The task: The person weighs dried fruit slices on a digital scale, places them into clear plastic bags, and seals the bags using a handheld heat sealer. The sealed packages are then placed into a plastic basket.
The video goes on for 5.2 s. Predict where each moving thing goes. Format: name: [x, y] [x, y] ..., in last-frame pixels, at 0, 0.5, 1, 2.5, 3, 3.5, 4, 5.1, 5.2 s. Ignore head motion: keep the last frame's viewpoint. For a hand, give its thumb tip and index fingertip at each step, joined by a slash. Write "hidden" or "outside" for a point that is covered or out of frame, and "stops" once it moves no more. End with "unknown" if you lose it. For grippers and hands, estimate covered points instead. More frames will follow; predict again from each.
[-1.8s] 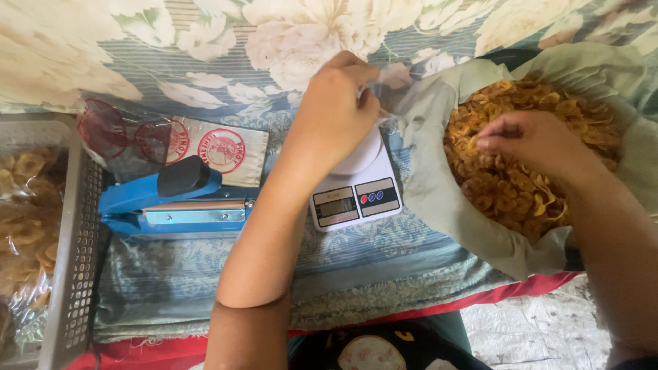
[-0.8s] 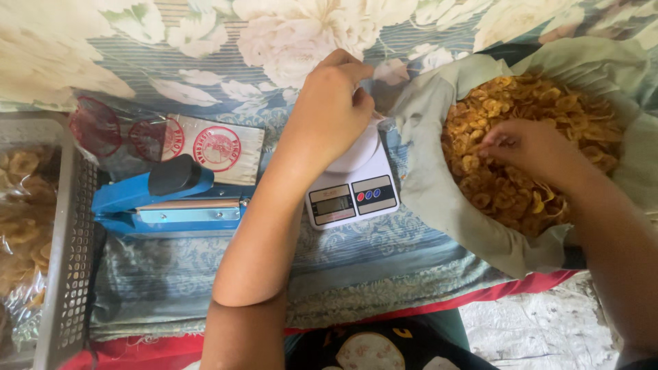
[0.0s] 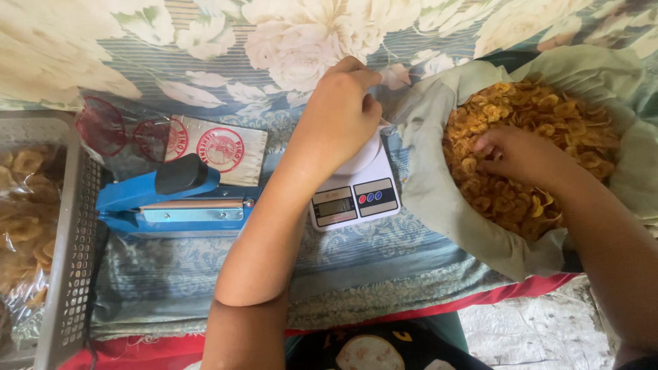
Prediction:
clear plastic bag: [391, 105] [410, 115] [410, 118] [415, 128] [415, 115] [404, 114] [396, 106] [402, 118] [404, 119]
dried banana slice: hidden [466, 125] [421, 88] [414, 99] hidden hidden hidden hidden hidden
left hand: [367, 102]/[382, 78] [401, 113]/[406, 104] [416, 102]/[415, 94] [415, 114]/[414, 108] [391, 116]/[403, 99] [385, 114]/[392, 98] [374, 104]/[389, 88] [395, 106]/[403, 97] [394, 108]/[404, 96]
right hand: [480, 167]/[478, 149] [483, 121]/[471, 115] [435, 101]/[423, 76] [429, 109]/[419, 97] [499, 97]/[498, 73] [423, 123]/[391, 90] [475, 160]/[473, 144] [411, 112]/[403, 76] [410, 111]/[403, 76]

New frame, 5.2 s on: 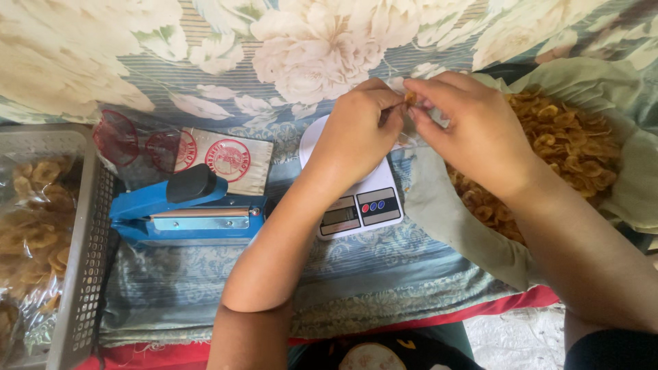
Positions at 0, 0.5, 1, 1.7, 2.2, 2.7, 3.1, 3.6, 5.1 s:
clear plastic bag: [408, 123] [417, 126] [400, 110] [414, 118] [407, 114] [409, 118] [416, 119] [415, 125] [393, 105]
dried banana slice: hidden hidden hidden hidden hidden hidden [465, 151] [470, 127] hidden
left hand: [399, 113]/[408, 101] [406, 121]/[413, 103] [382, 102]/[395, 85] [396, 115]/[407, 96] [390, 108]/[408, 92] [392, 117]/[402, 98] [396, 121]/[404, 107] [405, 122]/[413, 109] [357, 107]/[376, 93]
right hand: [413, 115]/[406, 82] [428, 117]/[422, 97] [486, 126]/[488, 120] [495, 101]/[490, 87] [472, 143]/[467, 133] [480, 163]/[478, 153] [479, 153]/[474, 144] [484, 126]/[477, 117] [451, 112]/[430, 93]

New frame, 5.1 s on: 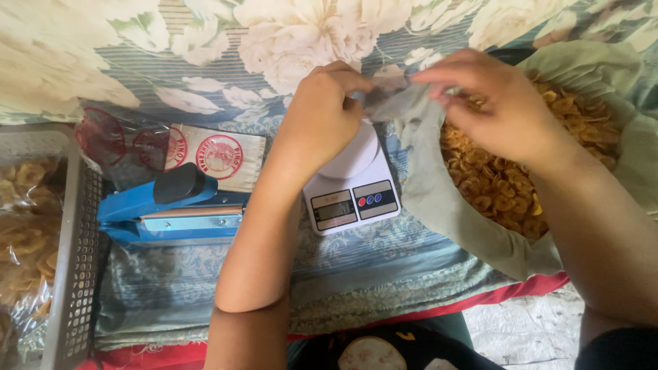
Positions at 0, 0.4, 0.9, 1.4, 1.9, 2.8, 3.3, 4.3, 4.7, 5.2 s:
clear plastic bag: [387, 99] [380, 108] [384, 111] [387, 113] [391, 115] [382, 109] [382, 108] [409, 128] [404, 143] [413, 122]
dried banana slice: hidden hidden hidden hidden hidden hidden hidden [421, 112] [421, 111] [422, 92]
left hand: [349, 101]/[369, 87] [352, 99]/[363, 90] [358, 103]/[367, 93] [361, 107]/[371, 99] [369, 110]/[379, 104] [357, 108]/[364, 103] [358, 106]/[363, 99] [406, 111]/[402, 111] [400, 122]/[403, 121] [408, 112]/[404, 108]
right hand: [446, 106]/[424, 85] [455, 148]/[451, 131] [485, 131]/[476, 120] [453, 144]/[459, 133] [454, 110]/[454, 101] [469, 126]/[471, 122] [430, 88]/[430, 77] [441, 111]/[439, 102] [438, 114]/[437, 101] [431, 110]/[430, 71]

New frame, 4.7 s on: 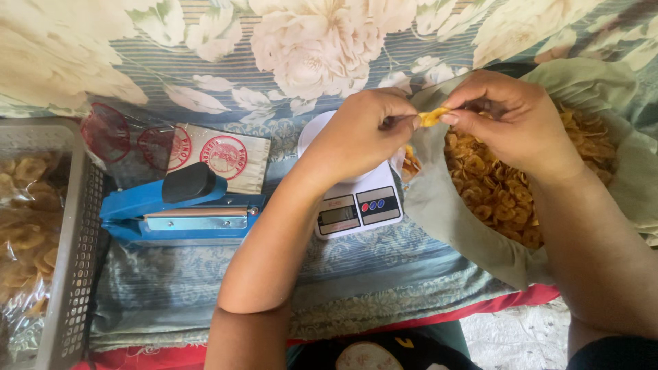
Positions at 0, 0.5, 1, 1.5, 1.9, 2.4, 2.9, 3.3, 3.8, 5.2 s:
clear plastic bag: [413, 149] [424, 128] [442, 135] [411, 124] [398, 120] [406, 114] [394, 108] [390, 103] [393, 105] [412, 120]
dried banana slice: [432, 117] [434, 99] [448, 95] [412, 86] [399, 79] [425, 70] hidden hidden hidden hidden
dried banana slice: hidden hidden hidden [438, 103] [404, 109] [400, 132] hidden hidden hidden hidden
left hand: [411, 127]/[413, 126] [419, 118]/[416, 114] [439, 126]/[431, 119] [401, 104]/[404, 95] [387, 94]/[387, 89] [381, 101]/[390, 90] [369, 103]/[384, 87] [365, 100]/[378, 81] [366, 100]/[383, 81] [393, 122]/[404, 107]
right hand: [448, 121]/[448, 108] [442, 116]/[442, 78] [447, 111]/[448, 76] [441, 111]/[447, 100] [407, 115]/[419, 106] [435, 73]/[437, 64] [483, 86]/[483, 77] [494, 209]/[504, 166] [492, 143]/[496, 131] [519, 115]/[522, 97]

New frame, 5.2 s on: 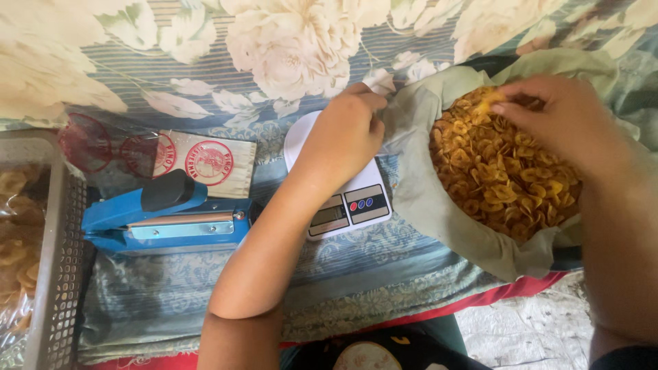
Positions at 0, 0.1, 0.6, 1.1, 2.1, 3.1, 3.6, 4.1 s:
clear plastic bag: [393, 117] [393, 117] [377, 111] [378, 111] [380, 116] [385, 128] [393, 128] [396, 125]
dried banana slice: [491, 101] [456, 93] hidden hidden hidden hidden hidden hidden
dried banana slice: hidden hidden hidden hidden [435, 87] [390, 96] [393, 95] [395, 94]
left hand: [374, 120]/[384, 105] [374, 121]/[383, 107] [351, 105]/[364, 88] [354, 105]/[362, 89] [359, 112]/[373, 94] [381, 104]/[387, 98] [389, 111]/[395, 101] [383, 104]/[387, 96]
right hand: [497, 108]/[499, 91] [463, 105]/[463, 82] [495, 118]/[512, 94] [463, 155]/[460, 139] [452, 95]/[443, 77] [405, 108]/[404, 80] [403, 111]/[396, 83] [446, 82]/[438, 61]

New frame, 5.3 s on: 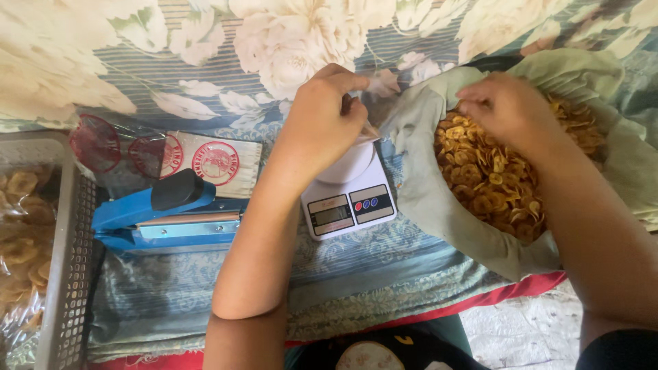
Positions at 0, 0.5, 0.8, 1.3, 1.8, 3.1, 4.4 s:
clear plastic bag: [376, 111] [379, 112] [374, 112] [372, 114] [390, 116] [376, 115] [378, 120]
dried banana slice: hidden [424, 80] [365, 126] hidden hidden hidden hidden
dried banana slice: hidden hidden hidden [471, 117] [388, 124] hidden hidden
left hand: [354, 103]/[366, 84] [360, 109]/[368, 93] [351, 106]/[363, 87] [354, 109]/[365, 90] [366, 113]/[376, 98] [352, 112]/[369, 91] [358, 116]/[370, 95]
right hand: [459, 108]/[460, 96] [435, 91]/[432, 78] [429, 75]/[423, 60] [482, 114]/[481, 108] [413, 111]/[404, 91] [470, 133]/[476, 124] [468, 146]/[469, 132]

